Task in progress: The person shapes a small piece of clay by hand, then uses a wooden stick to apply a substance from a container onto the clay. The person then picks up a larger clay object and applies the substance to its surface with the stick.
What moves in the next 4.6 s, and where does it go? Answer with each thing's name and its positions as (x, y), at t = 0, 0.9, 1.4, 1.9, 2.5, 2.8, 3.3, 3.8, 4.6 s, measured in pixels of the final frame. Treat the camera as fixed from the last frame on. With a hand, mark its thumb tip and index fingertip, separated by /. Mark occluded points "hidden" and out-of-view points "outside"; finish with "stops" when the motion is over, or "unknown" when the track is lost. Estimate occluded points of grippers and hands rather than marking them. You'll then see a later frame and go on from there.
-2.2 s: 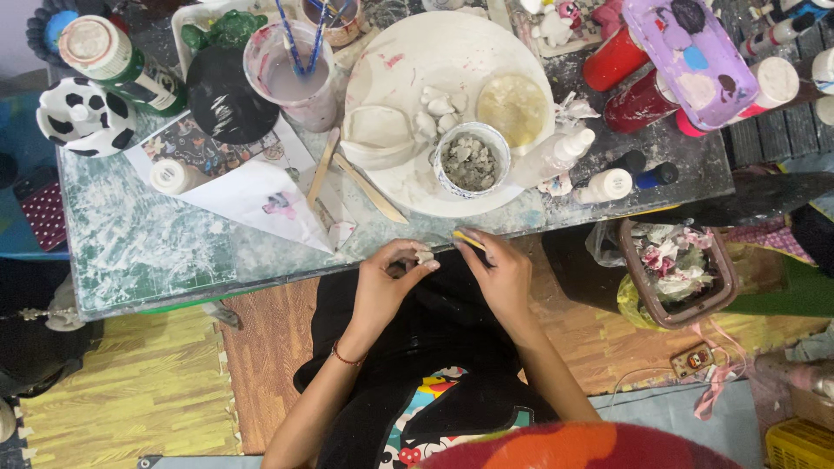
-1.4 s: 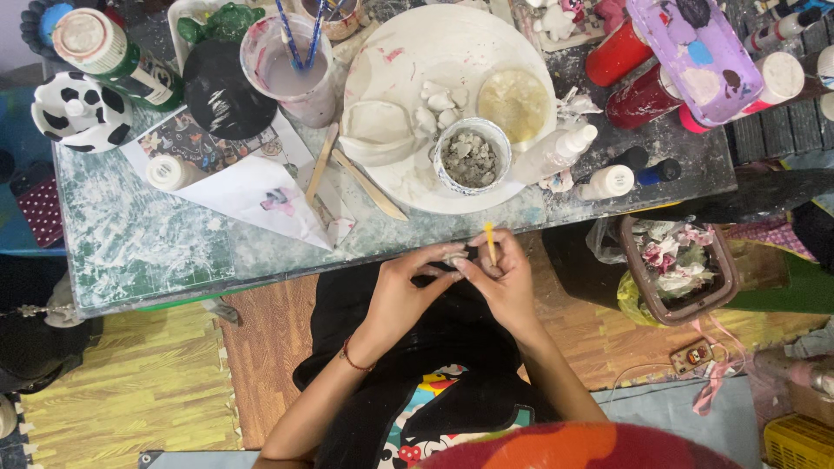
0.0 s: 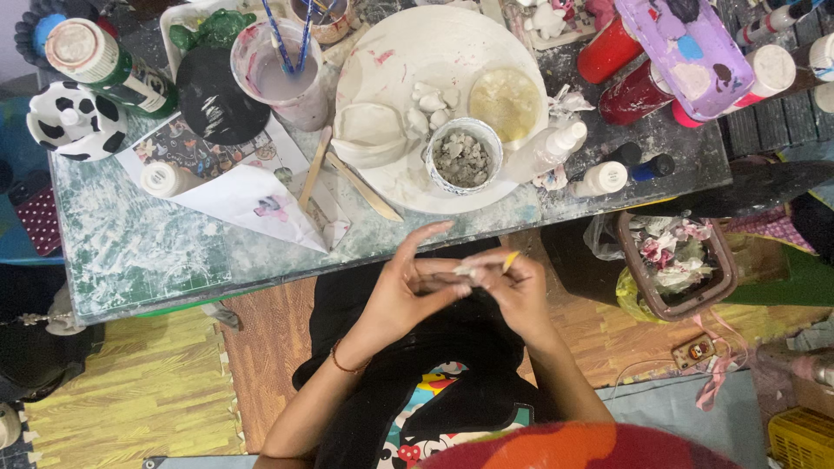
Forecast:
small grey clay piece: (465, 271) (459, 263) (467, 277) (465, 270) (425, 247) (409, 245) (381, 240) (375, 234) (408, 220)
yellow sculpting stick: (508, 263) (508, 301) (492, 286) (490, 298) (489, 235) (466, 234) (454, 204) (509, 178) (509, 178)
small clear spray bottle: (545, 152) (545, 152) (545, 152) (545, 152) (545, 152) (545, 152) (545, 152) (557, 153) (535, 257)
left hand: (458, 293)/(447, 226) (456, 268)/(442, 219) (456, 289)/(468, 233) (459, 271)/(474, 262) (426, 247)/(431, 265) (398, 242)/(412, 257) (369, 234)/(394, 255) (379, 237)/(387, 230) (407, 220)/(423, 226)
right hand: (475, 271)/(471, 260) (470, 277)/(481, 245) (476, 292)/(468, 265) (468, 273)/(471, 263) (494, 253)/(489, 243) (478, 247)/(485, 241) (448, 224)/(486, 205) (526, 171)/(606, 131) (514, 266)/(583, 203)

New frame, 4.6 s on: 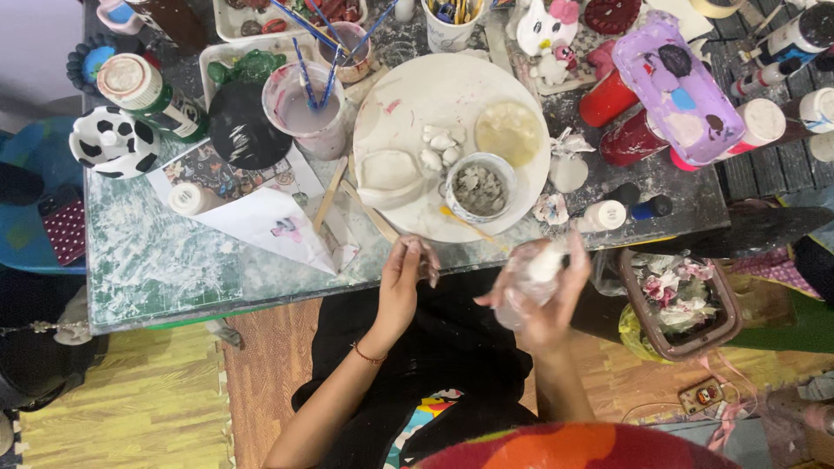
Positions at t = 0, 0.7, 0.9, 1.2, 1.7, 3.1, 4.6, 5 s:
small grey clay piece: (413, 245) (371, 250) (372, 246) (365, 245) (360, 250) (355, 254) hidden hidden
yellow sculpting stick: (476, 229) (476, 229) (476, 229) (476, 229) (476, 229) (476, 229) (524, 212) (516, 257)
small clear spray bottle: (532, 283) (437, 285) (449, 292) (460, 286) (481, 278) (486, 278) (589, 255) (589, 255)
oval grey clay dish: (390, 179) (390, 179) (390, 179) (390, 179) (390, 179) (390, 179) (390, 179) (427, 215)
left hand: (413, 244)/(427, 251) (368, 256)/(377, 241) (371, 253)/(376, 234) (363, 251)/(371, 235) (359, 254)/(355, 226) (352, 252)/(369, 264) (399, 241)/(413, 215) (400, 235)/(427, 214)
right hand: (512, 291)/(577, 233) (425, 290)/(437, 258) (436, 294)/(455, 274) (447, 286)/(469, 268) (476, 275)/(498, 244) (485, 262)/(507, 237) (532, 222)/(537, 217) (524, 247)/(536, 252)

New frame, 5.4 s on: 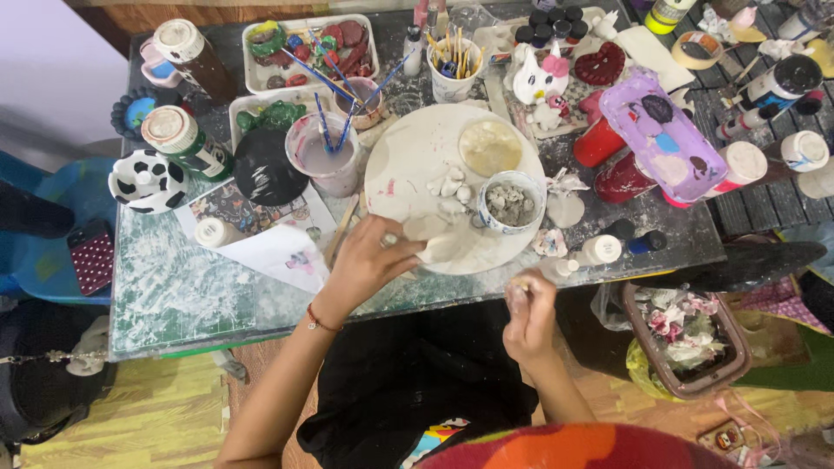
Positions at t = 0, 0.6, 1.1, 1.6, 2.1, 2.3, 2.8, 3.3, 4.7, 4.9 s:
yellow sculpting stick: (525, 289) (445, 215) (396, 145) (467, 90) (539, 130) (508, 133) (519, 149) (496, 150) (518, 147) (517, 150)
oval grey clay dish: (430, 238) (424, 220) (395, 146) (385, 117) (390, 118) (407, 126) stops
left hand: (416, 265)/(420, 245) (405, 231)/(369, 191) (330, 111)/(404, 93) (311, 79)/(384, 47) (285, 76)/(389, 33) (315, 77)/(405, 38) (326, 90)/(414, 37) (333, 92)/(416, 45) (338, 91)/(419, 38) (342, 97)/(420, 40)
right hand: (508, 288)/(515, 282) (435, 240)/(443, 192) (392, 187)/(393, 113) (481, 134)/(477, 100) (562, 117)/(524, 141) (521, 126)/(522, 127) (509, 141)/(527, 130) (479, 156)/(511, 130) (508, 144)/(530, 132) (509, 141)/(532, 139)

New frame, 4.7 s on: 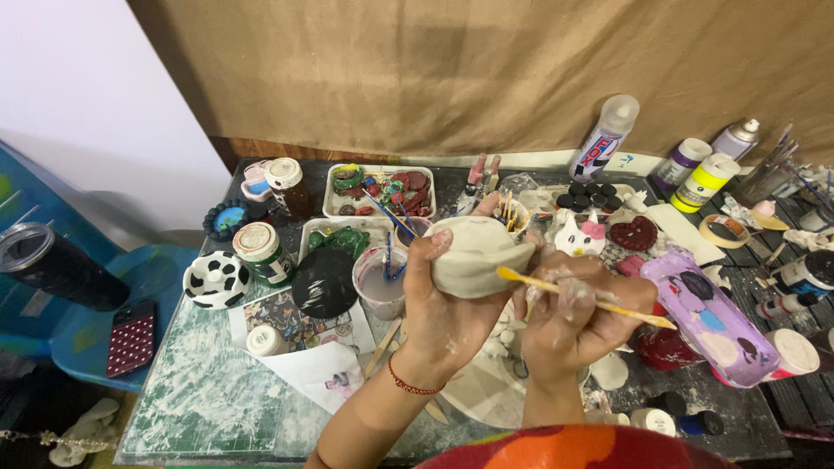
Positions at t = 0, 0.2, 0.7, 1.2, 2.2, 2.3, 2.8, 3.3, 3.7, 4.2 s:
yellow sculpting stick: (586, 298) (584, 300) (573, 301) (619, 298) (586, 289) (595, 289) (596, 276) (596, 287) (597, 290) (588, 261)
oval grey clay dish: (478, 257) (479, 258) (477, 258) (466, 254) (462, 252) (461, 253) (458, 250) (458, 259) (459, 262) (457, 251)
left hand: (433, 233)/(496, 198) (437, 238)/(497, 200) (439, 242)/(493, 202) (418, 221)/(498, 199) (411, 218)/(502, 198) (409, 218)/(503, 197) (429, 216)/(506, 194) (427, 234)/(501, 210) (433, 236)/(498, 220) (422, 225)/(486, 213)
right hand: (578, 295)/(591, 284) (578, 292)/(592, 289) (567, 294)/(586, 288) (617, 291)/(616, 290) (582, 284)/(597, 282) (595, 280)/(606, 281) (599, 269)/(592, 273) (600, 281)/(593, 279) (599, 285)/(593, 277) (586, 254)/(585, 266)

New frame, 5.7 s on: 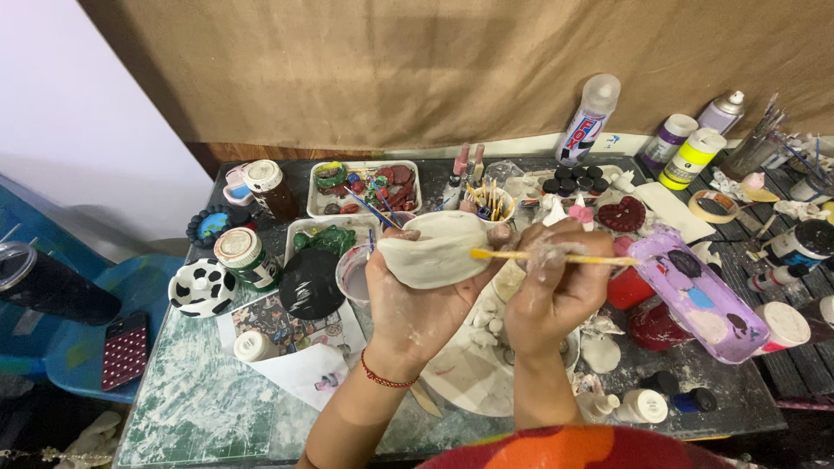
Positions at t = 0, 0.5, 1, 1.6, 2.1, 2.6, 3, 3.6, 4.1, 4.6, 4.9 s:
yellow sculpting stick: (556, 257) (564, 234) (493, 287) (494, 284) (532, 254) (489, 290) (490, 288) (615, 272) (526, 237) (512, 238) (500, 239)
oval grey clay dish: (435, 249) (429, 249) (423, 241) (414, 240) (413, 238) (415, 238) (428, 236) (421, 239) (416, 234) (411, 228) (426, 236)
left hand: (399, 226)/(465, 205) (395, 230)/(457, 204) (379, 226)/(445, 203) (368, 228)/(422, 197) (363, 229)/(418, 196) (367, 228)/(417, 197) (380, 228)/(417, 205) (379, 217)/(431, 196) (389, 218)/(444, 195) (384, 214)/(447, 187) (392, 222)/(464, 195)
right hand: (557, 250)/(555, 254) (558, 225)/(555, 238) (475, 281)/(487, 275) (475, 277)/(487, 270) (514, 247)/(527, 243) (471, 284)/(476, 282) (465, 272)/(477, 274) (606, 261)/(590, 247) (495, 232)/(495, 208) (469, 244)/(485, 213) (474, 245)/(485, 220)

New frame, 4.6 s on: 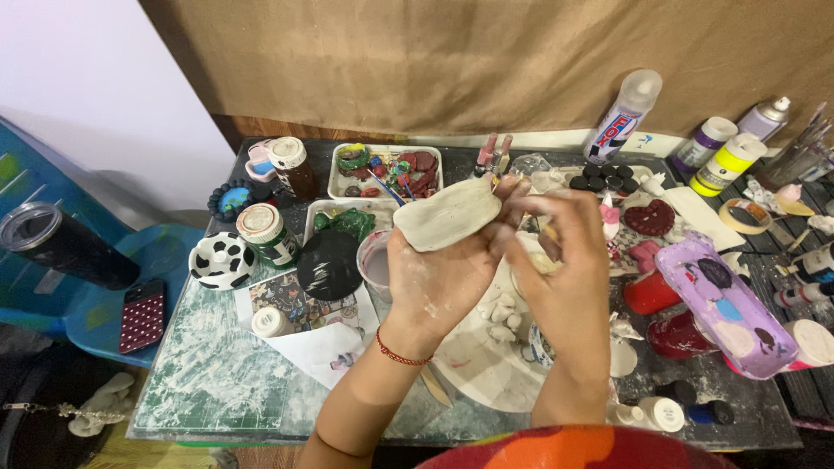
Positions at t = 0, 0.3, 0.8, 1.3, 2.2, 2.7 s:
yellow sculpting stick: (550, 234) (536, 234) (555, 332) (503, 359) (505, 367) (517, 367)
oval grey clay dish: (447, 215) (461, 224) (487, 225) (499, 230) (506, 235) (528, 245)
left hand: (420, 198)/(488, 176) (426, 207)/(505, 185) (447, 200)/(507, 191) (460, 203)/(528, 192) (465, 210)/(535, 203) (491, 216)/(551, 211)
right hand: (503, 237)/(523, 206) (507, 238)/(522, 213) (530, 315)/(532, 293) (501, 353)/(499, 334) (496, 366)/(504, 335) (497, 368)/(503, 349)

